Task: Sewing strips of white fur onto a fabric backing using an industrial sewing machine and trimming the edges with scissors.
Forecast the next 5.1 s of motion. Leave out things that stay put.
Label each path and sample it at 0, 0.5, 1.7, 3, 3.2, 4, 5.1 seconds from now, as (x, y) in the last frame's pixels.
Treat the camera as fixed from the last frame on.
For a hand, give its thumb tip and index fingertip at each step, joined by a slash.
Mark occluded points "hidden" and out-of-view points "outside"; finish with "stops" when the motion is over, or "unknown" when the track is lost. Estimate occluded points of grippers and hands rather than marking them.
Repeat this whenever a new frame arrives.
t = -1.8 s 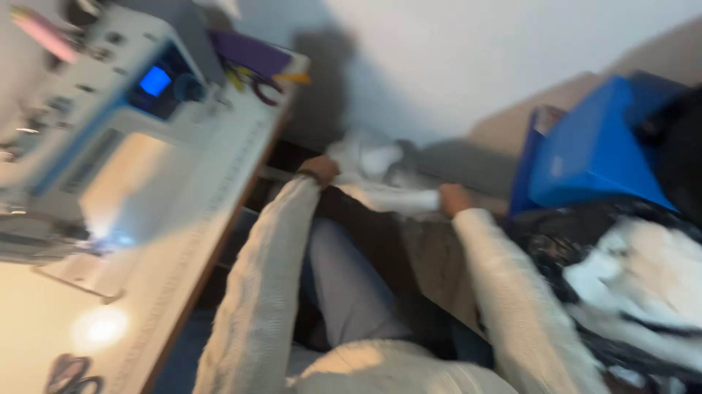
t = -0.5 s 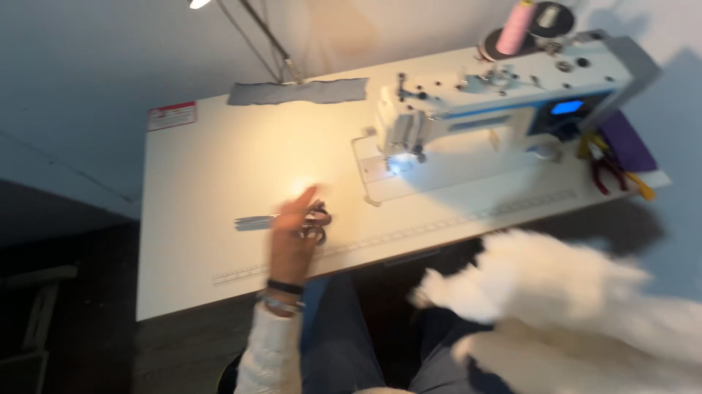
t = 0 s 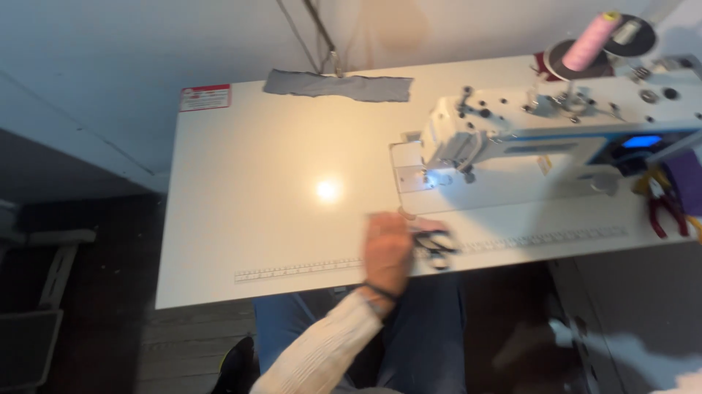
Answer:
white fur panel: (627, 360) (608, 328) outside (323, 73) (341, 89) (314, 179) (309, 181)
black-handled scissors: (422, 245) (503, 209) (595, 219) (538, 191) stops
small pink fabric scraps: (430, 224) (509, 202) stops
left hand: (412, 234)/(405, 216) (430, 214)/(407, 179) (579, 267)/(595, 227) (173, 72)/(160, 42) (136, 96)/(155, 78) (271, 278)/(263, 221) (265, 269)/(265, 229)

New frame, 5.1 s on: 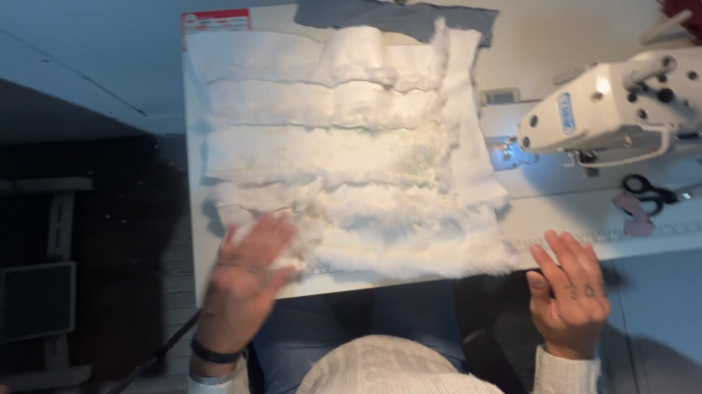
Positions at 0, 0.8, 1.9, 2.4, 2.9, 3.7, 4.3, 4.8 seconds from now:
blue-grey denim strip: (397, 16) (397, 16) (380, 16) (365, 166) (389, 324) (364, 308) (368, 286) (368, 286)
left hand: (295, 276)/(295, 229) (173, 262)/(154, 232) (275, 293)/(272, 259) (322, 308)/(268, 234) (307, 356)/(313, 342) (225, 301)/(232, 301) (228, 283)/(235, 317) (232, 279)/(238, 313)
right hand: (527, 265)/(532, 249) (545, 248)/(553, 240) (443, 27)/(445, 25) (406, 222)/(401, 192) (466, 318)/(461, 291) (509, 280)/(505, 281) (489, 256)/(495, 269) (489, 257)/(494, 272)

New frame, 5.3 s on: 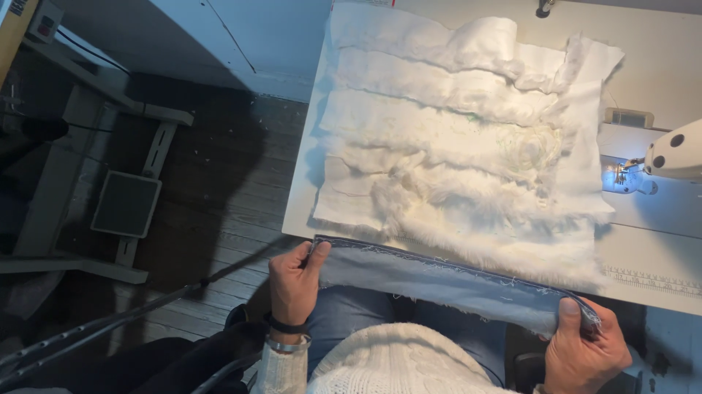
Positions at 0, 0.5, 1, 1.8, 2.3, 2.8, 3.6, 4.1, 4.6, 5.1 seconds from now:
white fur panel: (463, 144) (463, 144) (463, 144) (463, 144) (463, 144) (463, 144) (463, 144) (443, 156) (387, 271) (409, 211)
blue-grey denim strip: (439, 279) (448, 289) (415, 313) (412, 340) (366, 309) (348, 254) (326, 244) (339, 243) (353, 319) (462, 182)
left hand: (330, 246)/(318, 270) (345, 266)/(337, 267) (397, 331)/(407, 323) (382, 326)/(392, 317) (331, 291)/(330, 281) (312, 239)/(305, 234) (320, 230)/(313, 220) (334, 218)/(341, 213) (306, 46)/(340, 27) (542, 127)/(545, 123)
right hand: (566, 299)/(573, 302) (561, 310)/(569, 306) (424, 342)/(427, 298) (442, 344)/(440, 335) (407, 317)/(409, 311) (382, 247)/(396, 243) (332, 221)/(327, 211) (349, 227)/(348, 213) (431, 364)/(445, 310) (502, 305)/(520, 301)

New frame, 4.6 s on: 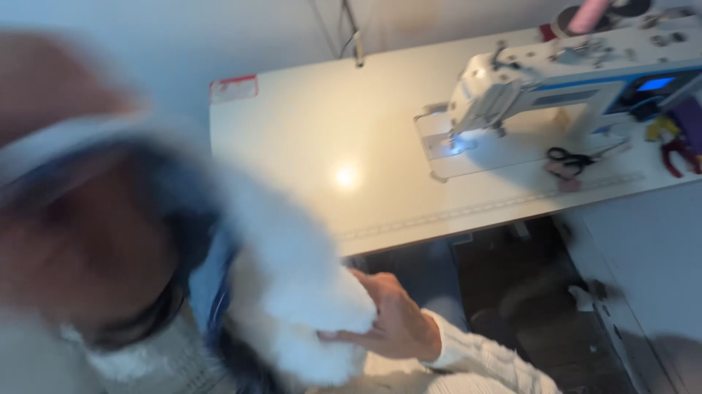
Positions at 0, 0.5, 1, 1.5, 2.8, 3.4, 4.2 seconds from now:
white fur panel: (280, 274) (323, 239) (308, 211) (301, 210) (314, 230) (264, 214) (299, 209)
blue-grey denim strip: (208, 274) (344, 202) (350, 193) (342, 181) (393, 204) (331, 187) (468, 284)
left hand: (115, 137)/(129, 125) (377, 145)/(379, 142) (377, 131)/(378, 131) (355, 105)/(357, 97) (393, 195)/(398, 172) (228, 155)/(225, 145) (322, 235)/(341, 205)
right hand: (332, 324)/(325, 280) (403, 277)/(419, 270) (373, 157)/(384, 161) (369, 202)/(364, 205) (431, 226)/(446, 220) (443, 165)/(446, 160) (532, 274)/(518, 273)

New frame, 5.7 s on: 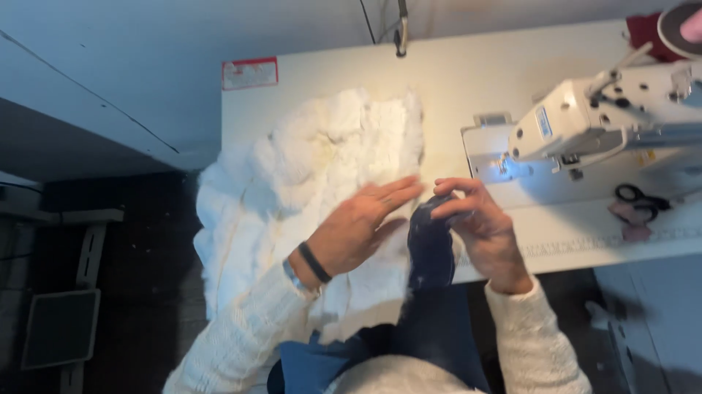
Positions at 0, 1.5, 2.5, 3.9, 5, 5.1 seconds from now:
white fur panel: (318, 213) (318, 213) (346, 217) (357, 234) (363, 221) (360, 221)
blue-grey denim strip: (431, 250) (455, 246) (443, 241) (457, 245) (482, 229) (470, 218)
left hand: (404, 223)/(422, 185) (433, 199)/(435, 195) (404, 116)/(416, 108) (418, 154)/(424, 138) (445, 142)/(441, 141) (449, 142)/(441, 140)
right hand: (444, 211)/(436, 208) (464, 224)/(468, 210) (426, 211)/(433, 195) (426, 167)/(428, 170) (462, 191)/(477, 176) (450, 175)/(469, 158)

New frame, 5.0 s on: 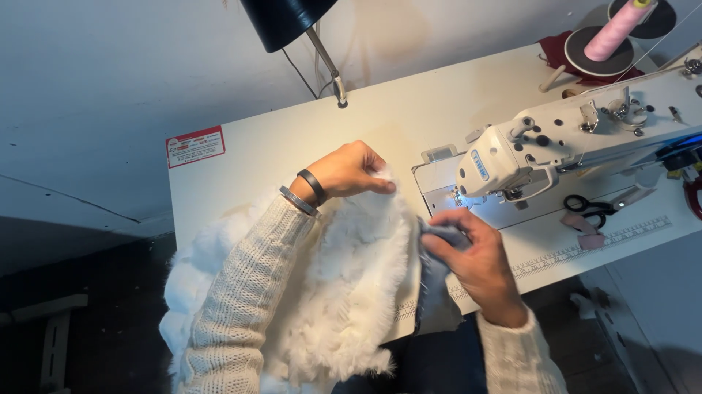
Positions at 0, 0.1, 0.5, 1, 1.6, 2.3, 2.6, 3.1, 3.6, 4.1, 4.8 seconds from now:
blue-grey denim strip: (435, 279) (422, 271) (416, 265) (416, 269) (422, 284) (415, 285) (417, 252) (418, 302) (416, 301) (419, 305) (441, 254)
left hand: (388, 190)/(385, 187) (392, 189)/(385, 186) (383, 198)/(381, 194) (391, 206)/(398, 182) (384, 183)/(383, 175) (376, 185)/(375, 173) (374, 186)/(367, 149) (377, 181)/(376, 179) (385, 201)/(386, 199) (379, 197)/(379, 182) (384, 192)/(370, 163)
right hand: (410, 244)/(422, 224) (395, 231)/(410, 210) (410, 204)/(433, 190) (404, 199)/(399, 187) (404, 180)/(400, 170) (388, 200)/(386, 189) (421, 198)/(433, 187) (374, 199)/(391, 182) (376, 200)/(379, 199) (375, 204)/(381, 198) (365, 202)/(386, 188)

